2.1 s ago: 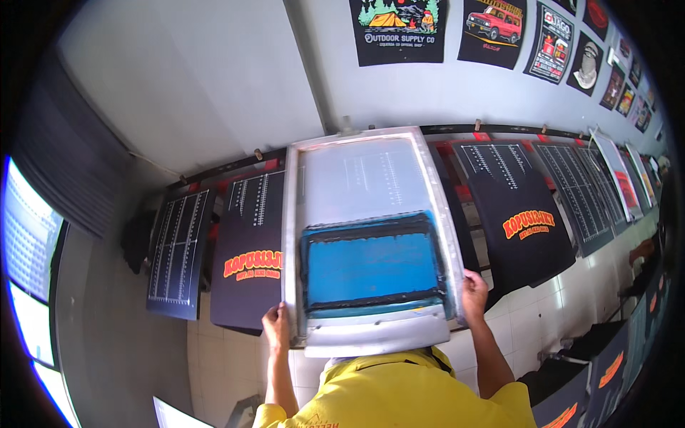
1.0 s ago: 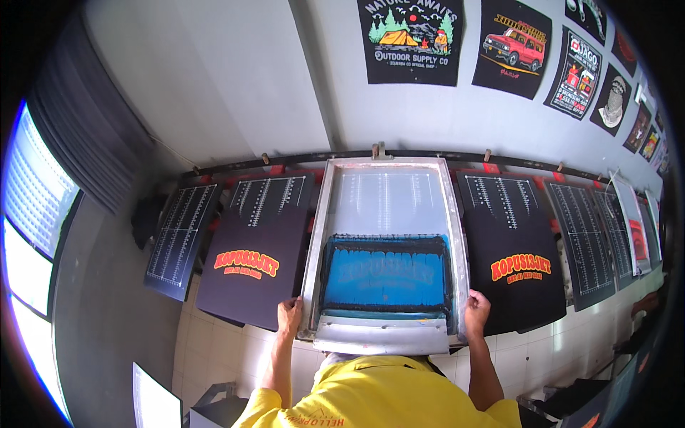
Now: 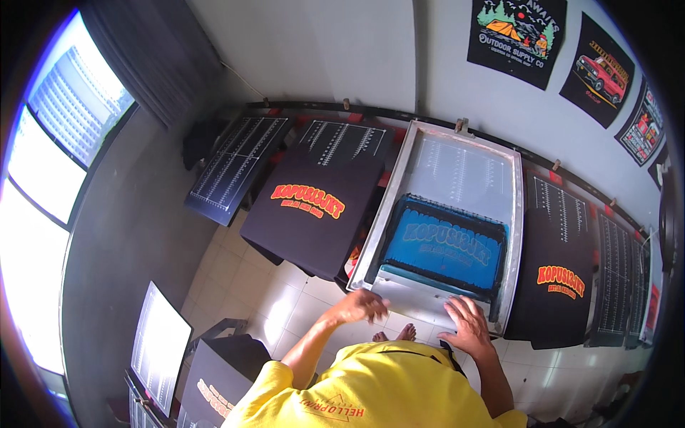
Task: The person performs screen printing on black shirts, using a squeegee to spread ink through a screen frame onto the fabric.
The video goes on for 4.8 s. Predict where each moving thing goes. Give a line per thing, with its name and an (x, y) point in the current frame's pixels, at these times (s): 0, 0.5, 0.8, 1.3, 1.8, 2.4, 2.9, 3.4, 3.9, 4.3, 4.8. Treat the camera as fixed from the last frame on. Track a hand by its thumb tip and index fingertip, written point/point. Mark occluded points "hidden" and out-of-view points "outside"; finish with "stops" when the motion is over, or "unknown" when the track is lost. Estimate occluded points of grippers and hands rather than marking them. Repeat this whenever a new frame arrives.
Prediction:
aluminium-handled squeegee: (428, 303) (431, 281) (450, 221) (445, 216) (433, 289) (436, 295) (450, 228) (438, 283) (446, 249) (452, 224) (430, 303)
left hand: (387, 303)/(381, 315) (426, 315)/(430, 325) (427, 316)/(421, 330) (425, 319)/(424, 331) (424, 323)/(421, 329) (390, 282)/(398, 270) (404, 216)/(412, 211) (386, 270)/(396, 261) (396, 240)/(408, 230) (406, 211)/(411, 207) (381, 292)/(391, 279)
right hand: (449, 326)/(451, 303) (459, 298)/(463, 290) (473, 236)/(478, 228) (469, 228)/(472, 219) (457, 301)/(458, 292) (479, 306)/(481, 296) (487, 246)/(491, 236) (481, 301)/(482, 292) (488, 266)/(488, 257) (487, 243)/(492, 235) (468, 323)/(473, 308)

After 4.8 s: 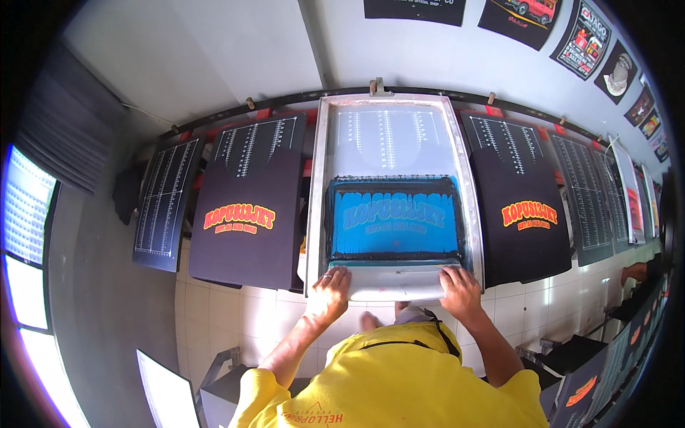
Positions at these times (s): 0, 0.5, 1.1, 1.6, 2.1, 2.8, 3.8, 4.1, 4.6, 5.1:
aluminium screen frame with blue stencil: (393, 190) (393, 190) (389, 194) (390, 194) (426, 192) (525, 191) (515, 187) stops
aluminium-handled squeegee: (395, 282) (393, 288) (388, 294) (386, 291) (426, 292) (528, 275) (516, 273) (518, 272) (538, 266) (535, 252)
left hand: (341, 287)/(347, 272) (341, 288)/(329, 261) (298, 253)/(294, 260) (293, 250)/(294, 261) (321, 254)/(322, 268) (475, 250)/(465, 251) (459, 245)/(451, 249) (463, 242)/(455, 245) (535, 285)/(532, 293) (539, 278)/(530, 280)
right hand: (443, 289)/(443, 273) (445, 287)/(455, 265) (473, 249)/(475, 241) (474, 245)/(474, 238) (504, 244)/(504, 234) (576, 237)/(575, 229) (568, 234)/(566, 227) (570, 233)/(569, 226) (555, 280)/(555, 255) (550, 259)/(554, 250)

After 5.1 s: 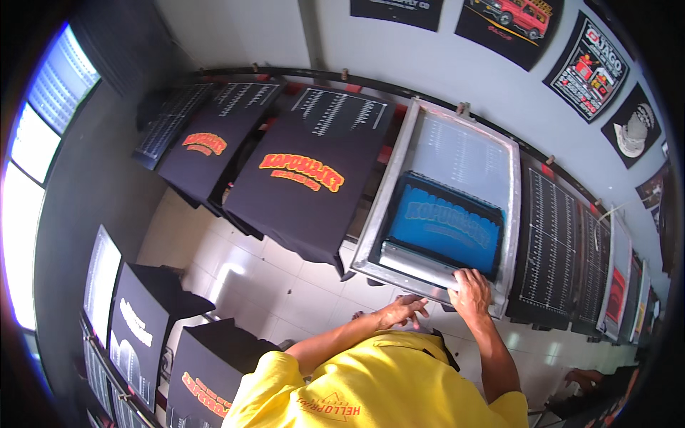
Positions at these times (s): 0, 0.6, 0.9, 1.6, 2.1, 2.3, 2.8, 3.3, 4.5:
aluminium-handled squeegee: (430, 269) (457, 191) (453, 194) (433, 264) (438, 265) (436, 267) (449, 207) (433, 266) (435, 264)
left hand: (426, 300)/(425, 304) (423, 298)/(420, 305) (422, 299)/(416, 313) (422, 301)/(414, 317) (391, 260)/(400, 246) (393, 254)/(399, 242) (402, 193)/(409, 187) (384, 253)/(393, 244) (386, 248)/(396, 242)
right hand: (452, 287)/(457, 277) (470, 204)/(475, 193) (468, 206)/(471, 196) (455, 277)/(458, 268) (469, 286)/(475, 263) (477, 283)/(477, 271) (482, 227)/(487, 218) (475, 287)/(476, 275) (478, 284)/(480, 274)

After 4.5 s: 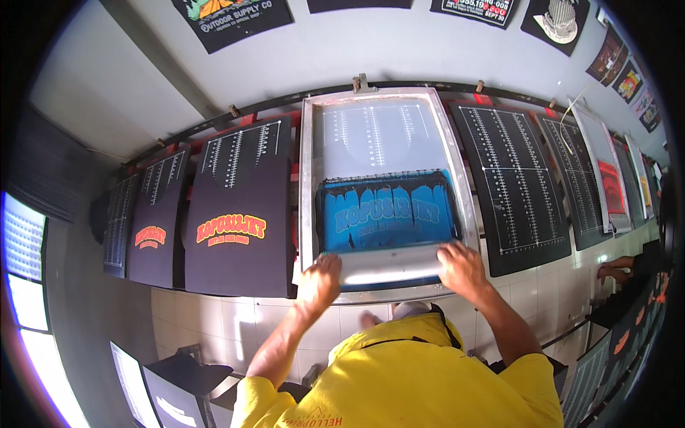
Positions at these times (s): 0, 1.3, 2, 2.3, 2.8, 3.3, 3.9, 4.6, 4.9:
aluminium screen frame with blue stencil: (383, 190) (383, 190) (383, 190) (383, 187) (381, 185) (380, 185) (391, 181) (516, 165) (523, 160)
aluminium-handled squeegee: (389, 264) (385, 225) (387, 289) (388, 285) (398, 286) (393, 284) (410, 288) (542, 247) (551, 235)
left hand: (330, 272)/(337, 262) (325, 234)/(332, 224) (342, 309)/(339, 284) (301, 269)/(290, 261) (291, 261)/(285, 263) (285, 259)/(280, 251) (295, 256)/(301, 268) (494, 222)/(488, 233) (516, 212)/(508, 223)
right hand: (445, 264)/(442, 254) (440, 226)/(441, 218) (420, 308)/(435, 276) (466, 250)/(477, 239) (461, 246)/(466, 237) (463, 245)/(467, 236) (488, 241)/(487, 232) (583, 214)/(582, 209) (586, 205)/(585, 201)

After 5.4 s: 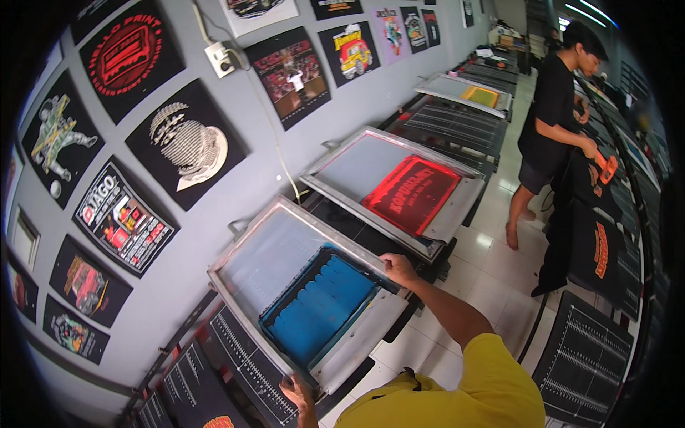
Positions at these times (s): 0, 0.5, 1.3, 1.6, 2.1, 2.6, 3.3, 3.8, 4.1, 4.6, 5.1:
aluminium screen frame with blue stencil: (305, 289) (307, 288) (310, 287) (353, 194) stops
aluminium-handled squeegee: (360, 342) (361, 335) (369, 319) stops
left hand: (294, 373)/(291, 376) (296, 370)/(293, 373) (305, 349)/(298, 339) (380, 319)/(380, 314) (489, 264)/(493, 258) (528, 201)/(529, 194) (508, 157)/(501, 150) (480, 142)/(468, 135) (473, 141)/(461, 135) (458, 132)/(446, 128) (460, 134)/(448, 128)
right hand: (386, 260)/(381, 257) (387, 260)/(384, 255) (472, 337)/(473, 328) (533, 302)/(537, 291) (575, 320)/(581, 313) (581, 324)/(581, 327) (575, 229)/(575, 226) (572, 176)/(571, 175) (567, 166)/(566, 164) (545, 143)/(544, 140) (504, 128)/(503, 122)

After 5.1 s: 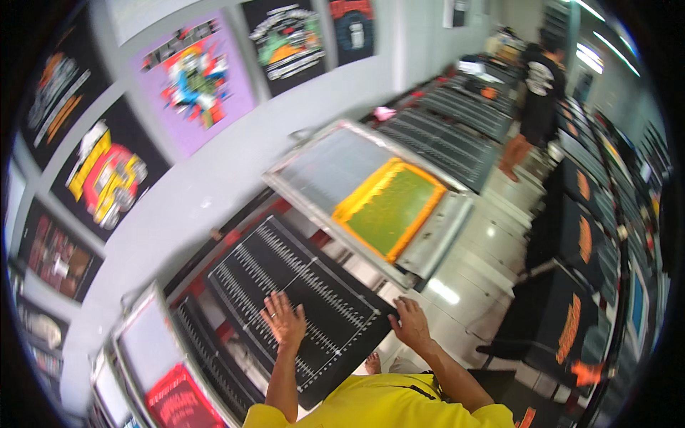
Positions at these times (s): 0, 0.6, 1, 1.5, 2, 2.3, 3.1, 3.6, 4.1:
aluminium screen frame with yellow stencil: (371, 198) (371, 198) (371, 198) (371, 198) (371, 198) (371, 198) (375, 204) (373, 202) (338, 245)
left hand: (301, 306)/(282, 292) (310, 300)/(289, 288) (311, 300)/(290, 287) (306, 307)/(286, 294) (299, 309)/(282, 295) (283, 307)/(273, 297) (374, 281)/(362, 283) (371, 276)/(361, 283) (329, 343)/(323, 341)
right hand: (393, 318)/(398, 302) (381, 296)/(387, 291) (386, 299)/(390, 291) (381, 301)/(384, 300) (393, 310)/(391, 315) (428, 248)/(416, 251) (446, 186)/(448, 192) (449, 184)/(453, 191) (447, 193)/(445, 196)

